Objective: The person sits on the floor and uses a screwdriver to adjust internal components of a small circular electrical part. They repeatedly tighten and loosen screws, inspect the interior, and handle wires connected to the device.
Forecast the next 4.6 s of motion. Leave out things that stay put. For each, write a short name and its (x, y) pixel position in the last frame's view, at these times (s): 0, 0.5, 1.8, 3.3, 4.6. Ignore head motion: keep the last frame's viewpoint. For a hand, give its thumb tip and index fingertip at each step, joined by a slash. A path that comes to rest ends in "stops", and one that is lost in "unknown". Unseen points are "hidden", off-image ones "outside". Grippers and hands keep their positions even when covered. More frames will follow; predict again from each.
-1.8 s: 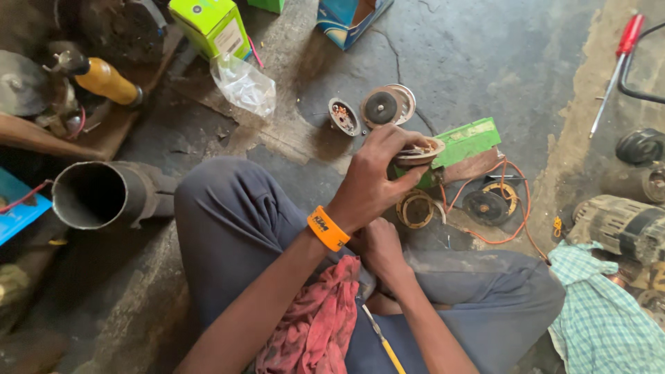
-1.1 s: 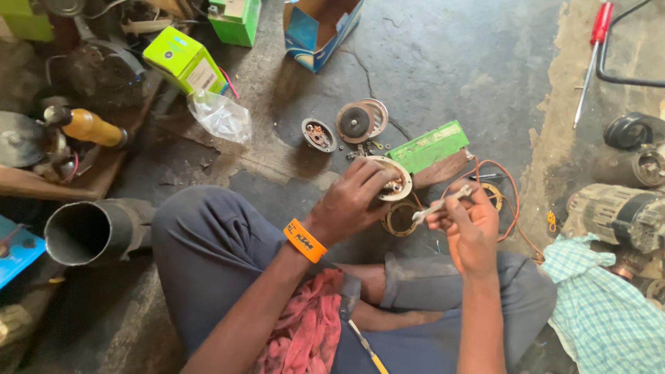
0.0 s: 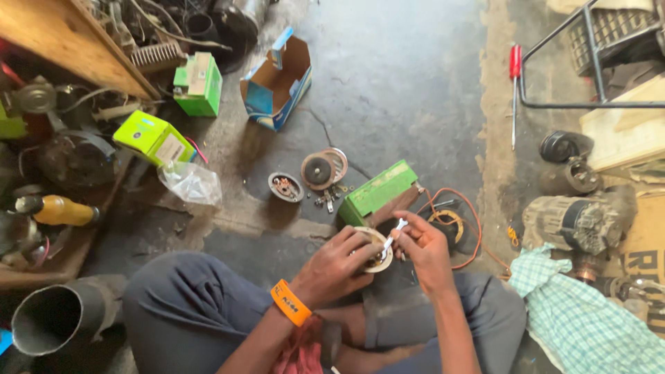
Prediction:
round metal horn housing with coil: (371, 249) (372, 253) (372, 252) (360, 239) (362, 255)
left hand: (369, 278)/(383, 248) (368, 278)/(379, 253) (371, 276)/(382, 253) (370, 245)/(367, 237) (374, 269)/(371, 256)
right hand: (395, 235)/(395, 217) (394, 237)/(390, 220) (395, 235)/(391, 231) (387, 239)/(379, 240) outside

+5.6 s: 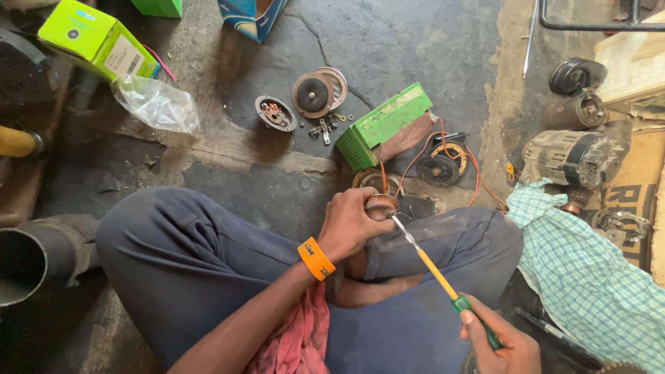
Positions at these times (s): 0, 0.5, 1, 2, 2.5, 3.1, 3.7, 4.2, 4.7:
round metal horn housing with coil: (380, 207) (386, 209) (385, 207) (385, 206) (386, 209) (389, 209) (392, 208) (397, 210) (393, 232)
small silver spanner: hidden hidden (404, 196) (403, 191) (403, 195) (403, 195) (406, 192) (415, 185) (434, 194)
yellow screwdriver with green handle: (443, 283) (437, 283) (433, 282) (429, 281) (430, 281) (430, 287) (431, 295) (429, 300) (435, 310)
left hand: (391, 221)/(381, 209) (395, 219)/(387, 207) (396, 217)/(386, 208) (394, 212)/(380, 206) (397, 214)/(383, 207) (402, 218)/(396, 202) (402, 215)/(399, 195) (409, 222)/(410, 193) (406, 256)/(412, 232)
right hand: (466, 316)/(465, 296) (463, 319)/(450, 309) (458, 323)/(446, 309) (447, 311)/(425, 310) (438, 311)/(431, 301) (440, 319)/(437, 299) (456, 317)/(429, 316) (444, 327)/(424, 318) (461, 326)/(431, 320)

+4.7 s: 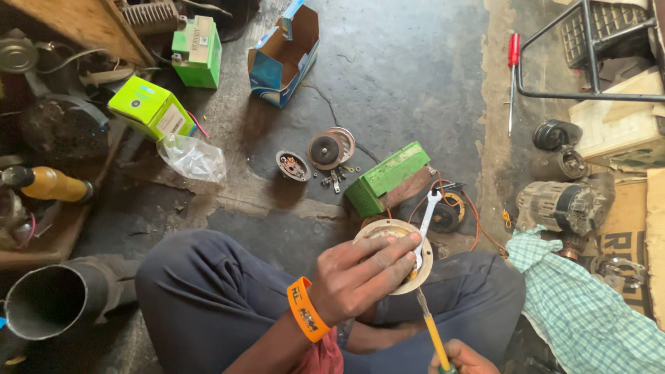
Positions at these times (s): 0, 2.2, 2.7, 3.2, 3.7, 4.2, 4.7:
round metal horn housing with coil: (395, 257) (384, 217) (388, 215) (383, 221) (381, 214) (382, 219) (379, 210)
small silver spanner: (426, 224) hidden (406, 200) (397, 202) (390, 196) hidden hidden
yellow screwdriver with green handle: (436, 341) hidden hidden (403, 276) (404, 269) (410, 285) (412, 274)
left hand: (406, 278)/(410, 255) (402, 226)/(390, 206) (399, 225)/(393, 202) (394, 228)/(388, 206) (392, 219)/(386, 198) (391, 226)/(380, 214) (390, 215)/(378, 206)

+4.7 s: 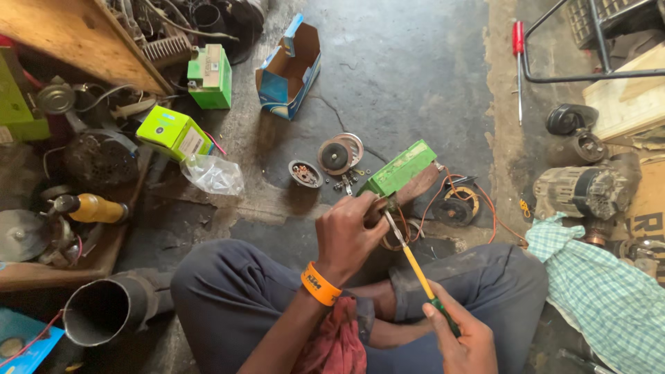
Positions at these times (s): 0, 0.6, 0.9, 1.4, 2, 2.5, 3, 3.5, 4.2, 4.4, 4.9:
round metal horn housing with coil: (375, 211) (369, 217) (355, 205) (359, 209) (360, 212) (357, 214) (359, 215) (375, 229) (441, 314) stops
small silver spanner: hidden hidden (390, 194) (397, 197) (392, 200) (390, 207) (381, 207) (406, 217) (479, 319) (509, 320) (504, 295)
yellow screwdriver with green handle: (419, 273) (412, 271) (441, 268) (431, 275) (434, 270) (436, 268) (431, 265) (564, 294) (560, 269) (631, 297) (562, 250)
left hand: (387, 215)/(374, 207) (384, 219)/(373, 207) (364, 202)/(364, 191) (365, 204)/(367, 193) (373, 211)/(368, 201) (373, 213)/(369, 206) (374, 219)/(363, 213) (389, 239)/(388, 224) (431, 330)/(468, 296) (433, 318)/(466, 294) (434, 324)/(462, 299)
right hand: (428, 308)/(432, 281) (428, 298)/(423, 279) (461, 310)/(456, 285) (447, 313)/(447, 279) (447, 304)/(452, 273) (455, 303)/(455, 273) (453, 304)/(444, 262) (535, 325)/(542, 307) (507, 296)/(490, 286) (542, 300)/(534, 283) (510, 276)/(505, 255)

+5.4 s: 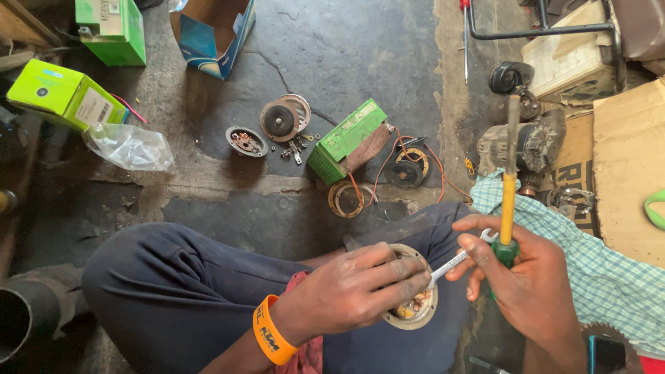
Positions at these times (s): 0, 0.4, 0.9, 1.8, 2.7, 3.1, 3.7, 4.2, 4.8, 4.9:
round metal horn housing with coil: (405, 288) (408, 296) (413, 314) (418, 313) (377, 240) (356, 235) (354, 235) (355, 237) (359, 242) (362, 245)
small silver spanner: (459, 258) (452, 266) (444, 281) (402, 264) hidden hidden hidden hidden hidden hidden
yellow screwdriver with green handle: (507, 209) (482, 206) (451, 207) (389, 211) (428, 193) (452, 275) (430, 277) (427, 277) (428, 283) (432, 286)
left hand: (397, 302)/(430, 277) (400, 322)/(430, 286) (408, 348)/(437, 304) (410, 345)/(435, 305) (394, 250)/(394, 240) (368, 228)/(368, 229) (370, 229)/(370, 227) (369, 228)/(369, 228) (376, 245)/(369, 230) (378, 250)/(368, 233)
right hand: (470, 242)/(462, 228) (457, 244)/(451, 243) (443, 255)/(426, 239) (403, 269)/(380, 256) (426, 236)/(414, 211) (468, 319)/(467, 287) (455, 315)/(443, 292) (450, 312)/(439, 295) (444, 319)/(441, 310) (436, 323)/(443, 314)

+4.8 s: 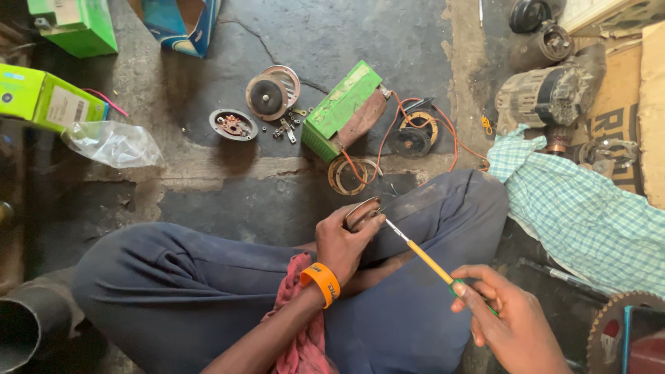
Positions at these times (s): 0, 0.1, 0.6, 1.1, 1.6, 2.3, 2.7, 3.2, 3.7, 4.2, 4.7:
round metal horn housing with coil: (363, 216) (366, 220) (363, 216) (360, 218) (362, 221) (310, 158) (336, 175) (339, 206) (327, 211) (307, 196) (275, 172)
small silver spanner: hidden hidden hidden hidden hidden hidden hidden (327, 179) (320, 174) (308, 176) (300, 211)
yellow screwdriver with green handle: (433, 265) (435, 270) (434, 267) (422, 272) (418, 274) (325, 214) (239, 199) stops
left hand: (381, 218)/(373, 202) (383, 224)/(372, 206) (377, 224)/(371, 205) (371, 229)/(370, 210) (372, 231)/(370, 215) (306, 150)/(318, 145) (332, 158)/(337, 173) (242, 179)/(209, 142) (314, 196)/(274, 198) (290, 164)/(310, 170) (230, 162)/(258, 150)
right hand: (459, 292)/(456, 282) (450, 298)/(458, 287) (445, 301)/(451, 273) (432, 304)/(433, 283) (431, 302)/(418, 286) (349, 236)/(344, 215) (360, 173)/(333, 182) (344, 176)/(324, 171) (328, 183)/(317, 172) (323, 191)/(314, 187) (300, 211)/(295, 203)

